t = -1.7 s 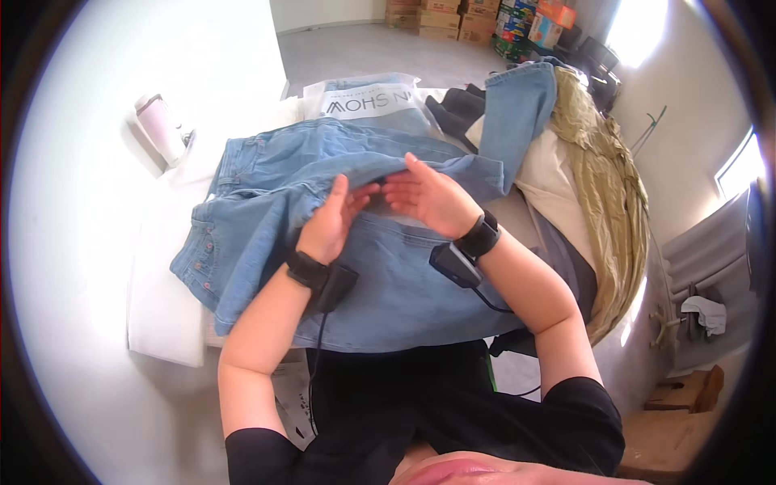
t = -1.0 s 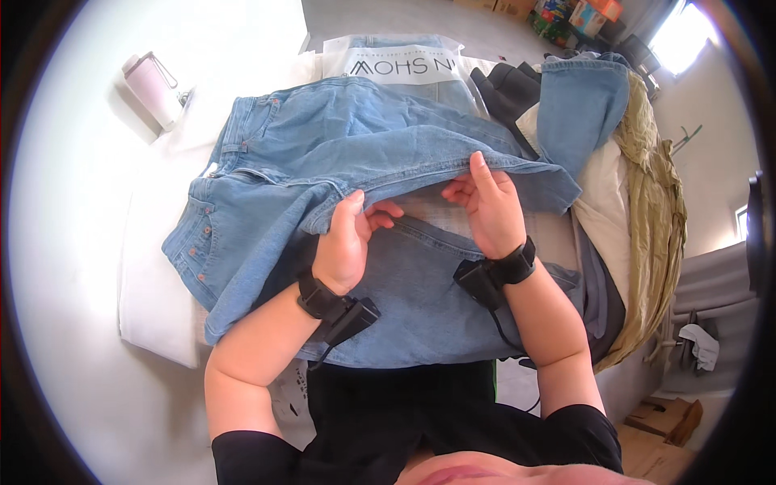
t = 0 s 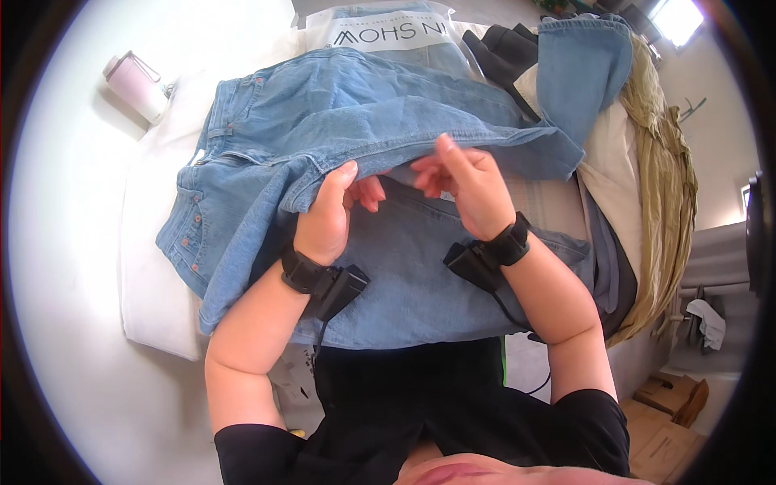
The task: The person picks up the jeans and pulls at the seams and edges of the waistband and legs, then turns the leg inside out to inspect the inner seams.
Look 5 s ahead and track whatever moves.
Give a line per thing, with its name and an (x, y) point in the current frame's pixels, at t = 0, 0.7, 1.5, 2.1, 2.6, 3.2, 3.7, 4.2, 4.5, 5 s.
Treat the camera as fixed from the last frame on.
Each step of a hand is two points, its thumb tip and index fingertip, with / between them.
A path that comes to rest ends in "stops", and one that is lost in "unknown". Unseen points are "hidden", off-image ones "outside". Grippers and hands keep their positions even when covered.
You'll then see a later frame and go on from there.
light blue jeans: (325, 152) (340, 155) (319, 152) (317, 144) (321, 145) (317, 126) (332, 134) (346, 146) (346, 160) (359, 171)
left hand: (348, 159)/(385, 170) (379, 170)/(393, 186) (355, 158)/(378, 173) (336, 157)/(359, 178) (345, 152)/(366, 175) (359, 109)/(388, 108) (362, 128)/(387, 130) (372, 167)/(380, 164) (391, 193)/(403, 194) (402, 201)/(418, 194)
right hand: (439, 139)/(421, 164) (410, 170)/(416, 192) (422, 164)/(420, 177) (436, 156)/(426, 180) (451, 155)/(443, 173) (457, 142)/(448, 146) (454, 158)/(442, 160) (435, 190)/(412, 205) (422, 258)/(390, 262) (459, 142)/(442, 131)

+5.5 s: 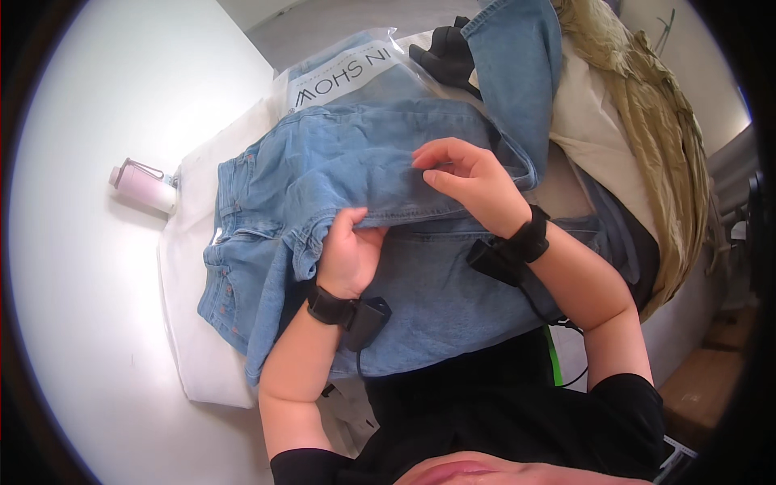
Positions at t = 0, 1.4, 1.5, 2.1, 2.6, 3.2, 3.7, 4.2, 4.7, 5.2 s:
light blue jeans: (337, 200) (337, 201) (340, 198) (346, 205) (343, 198) (344, 202) (344, 204) (352, 206) stops
left hand: (366, 204)/(386, 186) (361, 210)/(369, 210) (363, 212)/(372, 211) (376, 221)/(391, 221) (362, 208)/(381, 201) (385, 213)/(396, 201) (393, 212)/(398, 205) (392, 214)/(397, 217) (373, 192)/(395, 203) (328, 190)/(382, 206)
right hand: (434, 171)/(422, 159) (430, 185)/(419, 174) (421, 188)/(404, 166) (409, 186)/(404, 162) (435, 174)/(426, 170) (427, 214)/(422, 195) (423, 221)/(422, 200) (435, 177)/(423, 160) (430, 186)/(425, 159) (425, 224)/(416, 202)

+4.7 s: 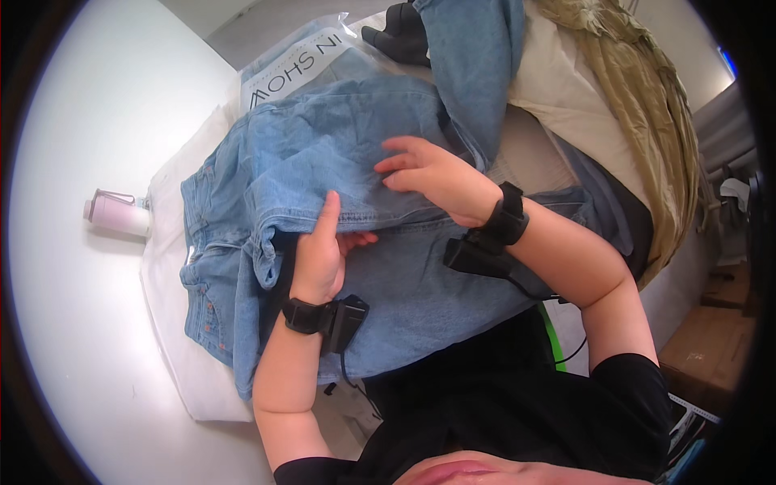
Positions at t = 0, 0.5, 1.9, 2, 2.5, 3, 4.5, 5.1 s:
light blue jeans: (313, 206) (315, 204) (289, 202) (292, 203) (292, 199) (290, 199) (301, 208) (281, 218)
left hand: (335, 189)/(362, 197) (287, 194)/(347, 202) (333, 203)/(352, 214) (344, 207)/(364, 216) (339, 203)/(365, 224) (314, 199)/(340, 218) (339, 215)/(343, 206) (296, 189)/(341, 167)
right hand: (396, 175)/(389, 146) (393, 217)/(382, 194) (389, 204)/(389, 198) (389, 205)/(393, 200) (390, 205)/(388, 191) (402, 189)/(401, 173) (406, 182)/(393, 130) (399, 226)/(395, 212)

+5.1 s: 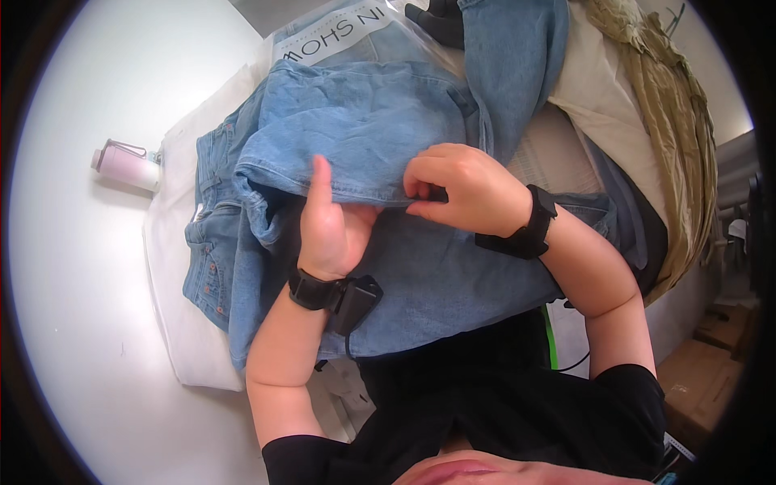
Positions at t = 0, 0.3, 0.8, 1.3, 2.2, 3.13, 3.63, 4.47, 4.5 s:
light blue jeans: (303, 179) (318, 180) (317, 176) (316, 168) (326, 181) (312, 174) (315, 174) (323, 180) (323, 180)
left hand: (324, 152)/(374, 136) (381, 177)/(412, 178) (344, 165)/(388, 167) (336, 171)/(379, 161) (380, 189)/(405, 197) (345, 162)/(387, 171) (363, 174)/(405, 186) (378, 184)/(403, 196) (378, 184)/(403, 196)
right hand: (424, 204)/(424, 189) (424, 188)/(428, 177) (428, 190)/(428, 175) (437, 177)/(430, 166) (410, 177)/(408, 139) (433, 170)/(424, 160) (433, 176)/(427, 168) (427, 168)/(424, 160) (428, 165)/(425, 157)

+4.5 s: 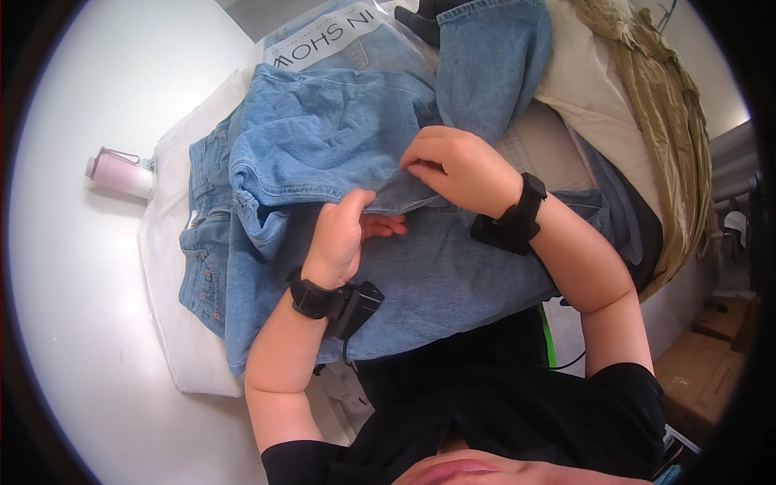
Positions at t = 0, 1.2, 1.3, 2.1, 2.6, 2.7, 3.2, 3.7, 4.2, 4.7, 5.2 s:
light blue jeans: (315, 184) (294, 176) (288, 181) (288, 159) (223, 146) (271, 120) (332, 138) (303, 166) (318, 189) (322, 184) (308, 164)
left hand: (371, 187)/(395, 198) (328, 165)/(360, 184) (317, 165)/(348, 186) (268, 164)/(298, 178) (223, 161)/(245, 121) (253, 151)/(286, 117) (336, 147)/(369, 154) (324, 152)/(363, 171) (367, 168)/(390, 191) (359, 161)/(393, 194) (322, 162)/(361, 188)
right hand: (420, 166)/(417, 159) (419, 171)/(427, 155) (428, 178)/(431, 162) (484, 108)/(472, 85) outside outside (526, 29)/(507, 59) (404, 127)/(396, 145) (413, 135)/(413, 157) (393, 162)/(404, 184) (420, 123)/(401, 148)

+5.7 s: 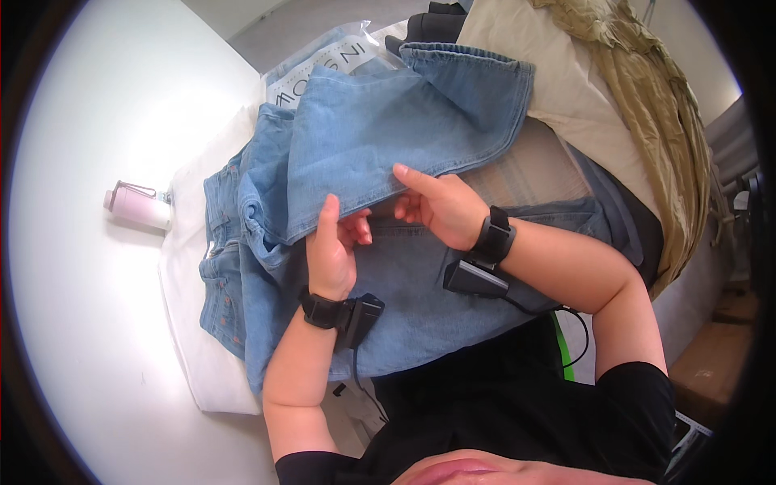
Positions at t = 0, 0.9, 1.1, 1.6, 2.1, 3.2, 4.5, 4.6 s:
left hand: (330, 193)/(360, 206) (350, 196)/(372, 213) (350, 196)/(369, 210) (301, 192)/(329, 166) (273, 196)/(294, 166) (340, 197)/(362, 197) (304, 188)/(334, 190) (302, 189)/(333, 193)
right hand: (405, 164)/(393, 181) (389, 187)/(386, 207) (390, 188)/(390, 208) (389, 186)/(386, 205) (409, 163)/(402, 176) (406, 162)/(401, 191) (404, 160)/(412, 193) (404, 161)/(415, 195)

